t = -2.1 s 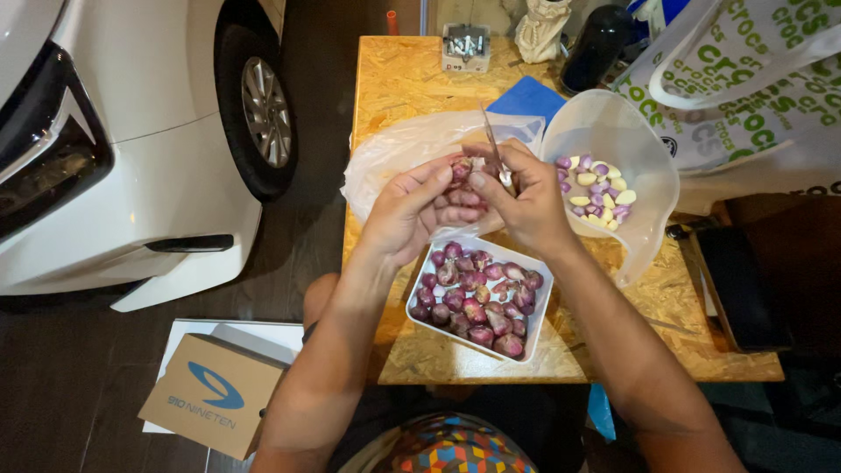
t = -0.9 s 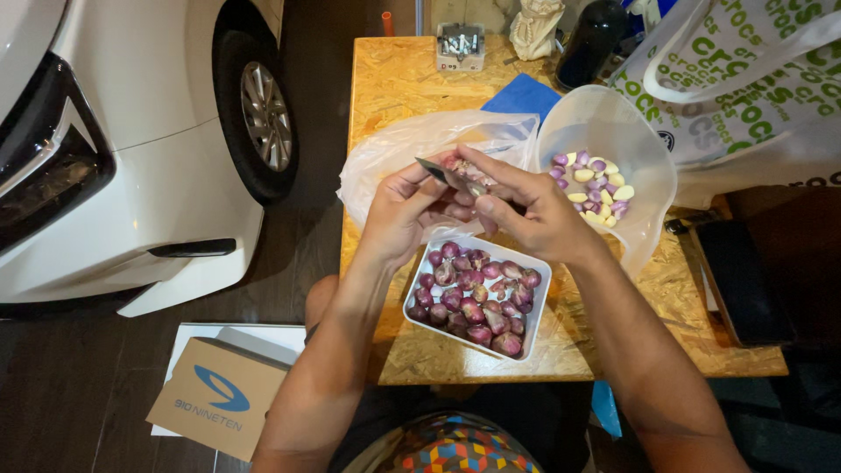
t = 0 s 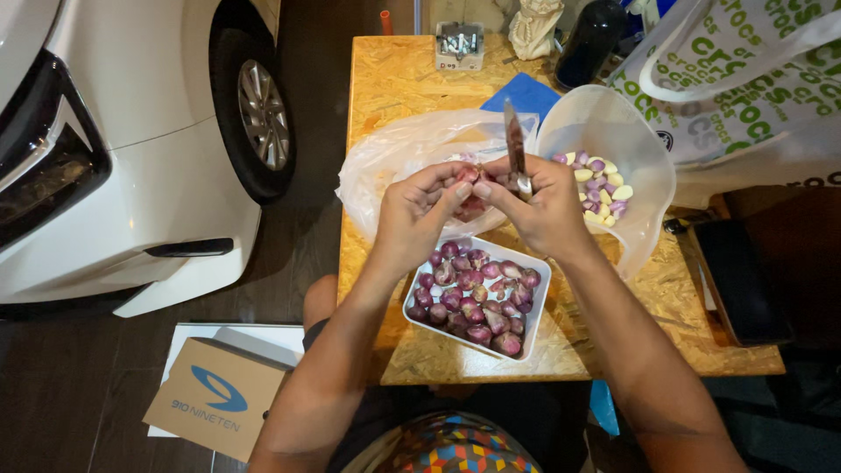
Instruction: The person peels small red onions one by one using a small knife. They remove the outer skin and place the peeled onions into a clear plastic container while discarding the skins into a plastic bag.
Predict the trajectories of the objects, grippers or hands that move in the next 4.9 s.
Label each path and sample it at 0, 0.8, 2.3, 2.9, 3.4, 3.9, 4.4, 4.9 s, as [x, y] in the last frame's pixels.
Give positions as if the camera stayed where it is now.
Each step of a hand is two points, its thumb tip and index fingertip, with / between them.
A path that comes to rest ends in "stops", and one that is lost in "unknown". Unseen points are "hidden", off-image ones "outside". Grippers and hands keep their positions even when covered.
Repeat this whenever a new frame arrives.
small knife: [516, 154] [526, 226] [448, 171] [470, 156] [470, 155] [470, 159] [449, 165] [450, 171]
small red onion: [469, 176] [446, 175] [454, 177] [453, 170] [450, 177] stops
left hand: [462, 186]/[472, 170] [436, 170]/[457, 172] [447, 179]/[463, 172] [442, 177]/[453, 153] [436, 171]/[450, 152] [449, 186]/[445, 161] [455, 187]/[447, 163] [456, 189]/[454, 169]
right hand: [482, 188]/[482, 175] [500, 254]/[511, 246] [476, 195]/[461, 158] [497, 176]/[472, 156] [495, 170]/[468, 158] [492, 182]/[471, 159] [477, 193]/[464, 151] [477, 192]/[459, 161]

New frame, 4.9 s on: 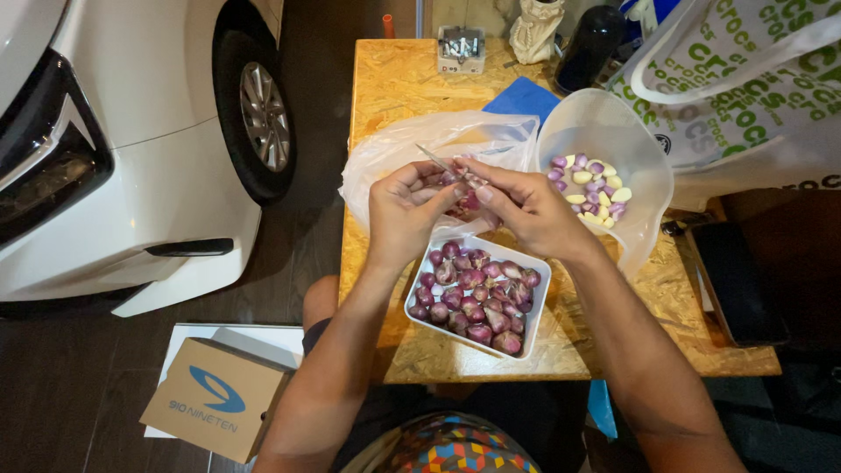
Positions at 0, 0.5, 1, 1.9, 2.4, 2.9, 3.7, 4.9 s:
small knife: [449, 169] [452, 166] [455, 162] [471, 158] [490, 159] [465, 158] [442, 156] [459, 170]
left hand: [455, 187]/[453, 168] [455, 186]/[450, 159] [453, 183]/[453, 167] [456, 186]/[461, 165] [436, 183]/[440, 155] [445, 179]/[441, 155] stops
right hand: [476, 191]/[459, 160] [476, 183]/[461, 158] [485, 183]/[466, 164] [497, 175]/[470, 166] [508, 160]/[479, 161] [490, 172]/[470, 145] [471, 184]/[453, 155] [482, 195]/[469, 149]

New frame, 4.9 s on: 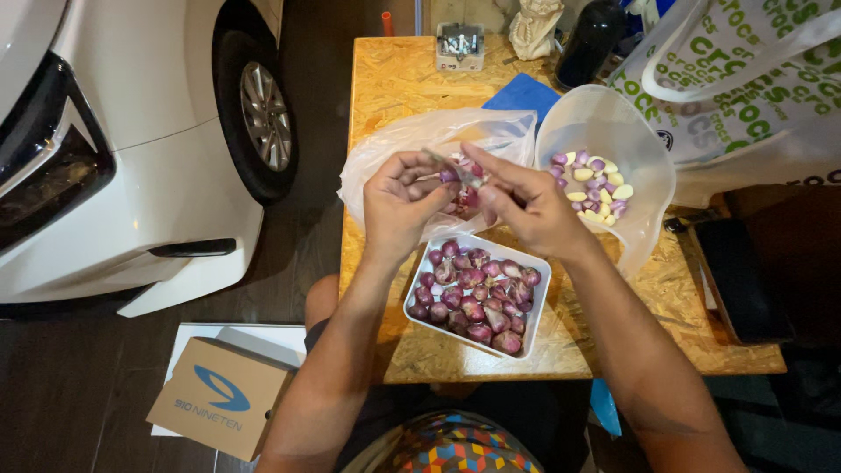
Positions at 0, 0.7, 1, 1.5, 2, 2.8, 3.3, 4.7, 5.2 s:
small knife: [457, 169] [465, 165] [460, 160] [476, 150] [478, 147] [456, 178] [449, 162] [469, 167] [471, 159]
small red onion: [448, 176] [446, 167] [440, 169] [434, 167] [431, 161] [443, 159] [445, 164] [436, 254] [436, 254]
left hand: [448, 185]/[438, 158] [441, 177]/[447, 154] [440, 172]/[436, 147] [438, 172]/[441, 147] [423, 164]/[425, 144] [424, 168]/[434, 147] [437, 177]/[442, 150] [493, 309]/[490, 310] [502, 306]/[500, 287]
right hand: [481, 195]/[467, 148] [481, 179]/[460, 157] [485, 178]/[458, 158] [498, 160]/[465, 152] [496, 159]/[468, 142] [476, 196]/[464, 143] [476, 186]/[461, 152] [470, 191]/[488, 169] [473, 183]/[486, 161]

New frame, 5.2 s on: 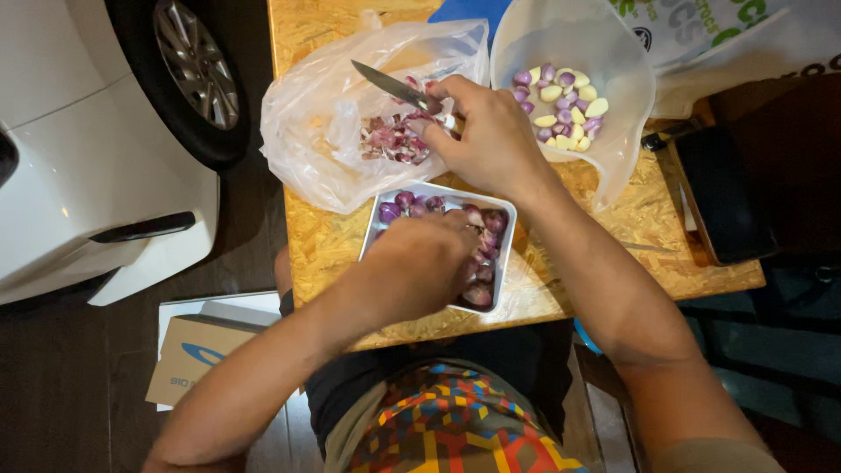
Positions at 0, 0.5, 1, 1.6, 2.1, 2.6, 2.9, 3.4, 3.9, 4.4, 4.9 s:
small knife: [414, 97] [415, 94] [440, 75] [414, 82] [388, 96] [419, 69] [409, 65] [385, 129] [387, 123] [386, 112] [386, 123]
small red onion: hidden [424, 199] [371, 108] [407, 109] [384, 111] [368, 106] [378, 117] [377, 119] [381, 109] [389, 114] [393, 123]
left hand: [468, 268]/[465, 247] [413, 189]/[418, 192] [377, 101]/[374, 90] [401, 137]/[395, 102] [378, 125]/[377, 96] [361, 124]/[356, 92] [371, 128]/[371, 100] [370, 122]/[388, 106] [368, 115]/[393, 113] [380, 120]/[396, 112] [388, 137]/[400, 116]
right hand: [420, 128]/[433, 98] [423, 124]/[430, 102] [413, 133]/[418, 114] [423, 126]/[416, 77] [419, 123]/[409, 79] [440, 122]/[406, 87] [440, 122]/[392, 57] [409, 141]/[390, 70] [417, 142]/[395, 91] [420, 136]/[397, 93] [421, 144]/[401, 107]

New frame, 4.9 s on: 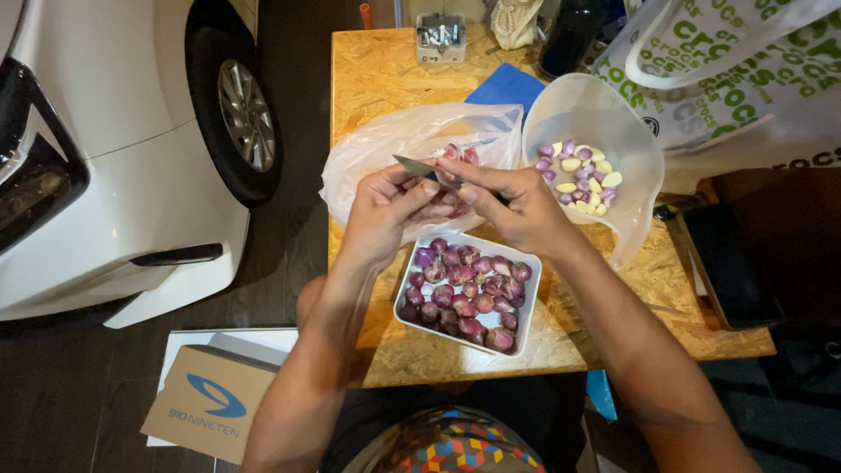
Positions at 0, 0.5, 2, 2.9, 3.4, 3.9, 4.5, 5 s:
small knife: [434, 173] [441, 156] [455, 142] [445, 144] [453, 143] [464, 131] [424, 156] [423, 157]
small red onion: [438, 173] [444, 166] [417, 187] [436, 165] [425, 172] [418, 166] [419, 156] [421, 156]
left hand: [433, 185]/[444, 169] [432, 170]/[449, 168] [441, 177]/[441, 165] [428, 158]/[436, 161] [428, 181]/[430, 160] [421, 178]/[425, 152] [421, 170]/[415, 149] [419, 171]/[418, 145]
right hand: [462, 193]/[447, 161] [469, 178]/[453, 154] [476, 156]/[472, 192] [442, 172]/[449, 162] [448, 175]/[447, 161] [462, 165]/[462, 158] [449, 179]/[434, 140] [448, 181]/[431, 143]

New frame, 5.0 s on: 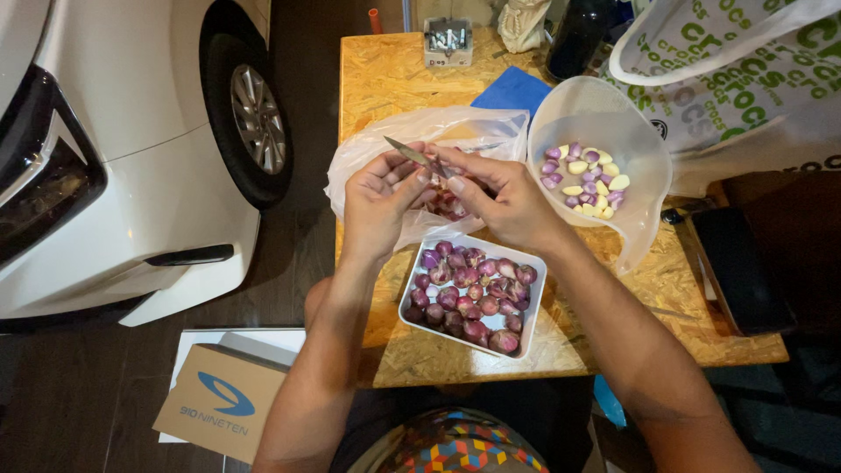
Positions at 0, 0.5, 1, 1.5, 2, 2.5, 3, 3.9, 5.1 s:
small knife: [426, 160] [424, 160] [450, 152] [461, 152] [420, 172] [426, 165] [429, 163] [445, 161] [450, 147]
left hand: [423, 174]/[422, 149] [427, 175]/[426, 148] [417, 174]/[426, 147] [401, 163]/[420, 152] [404, 158]/[419, 137] [413, 167]/[422, 145] [417, 170]/[427, 148] [414, 169]/[415, 143] [406, 162]/[423, 143]
right hand: [451, 184]/[434, 147] [453, 182]/[444, 151] [477, 164]/[453, 164] [486, 167]/[460, 180] [447, 193]/[429, 158] [452, 190]/[438, 147] [453, 186]/[438, 147] [458, 181]/[439, 144] [473, 160]/[445, 163]

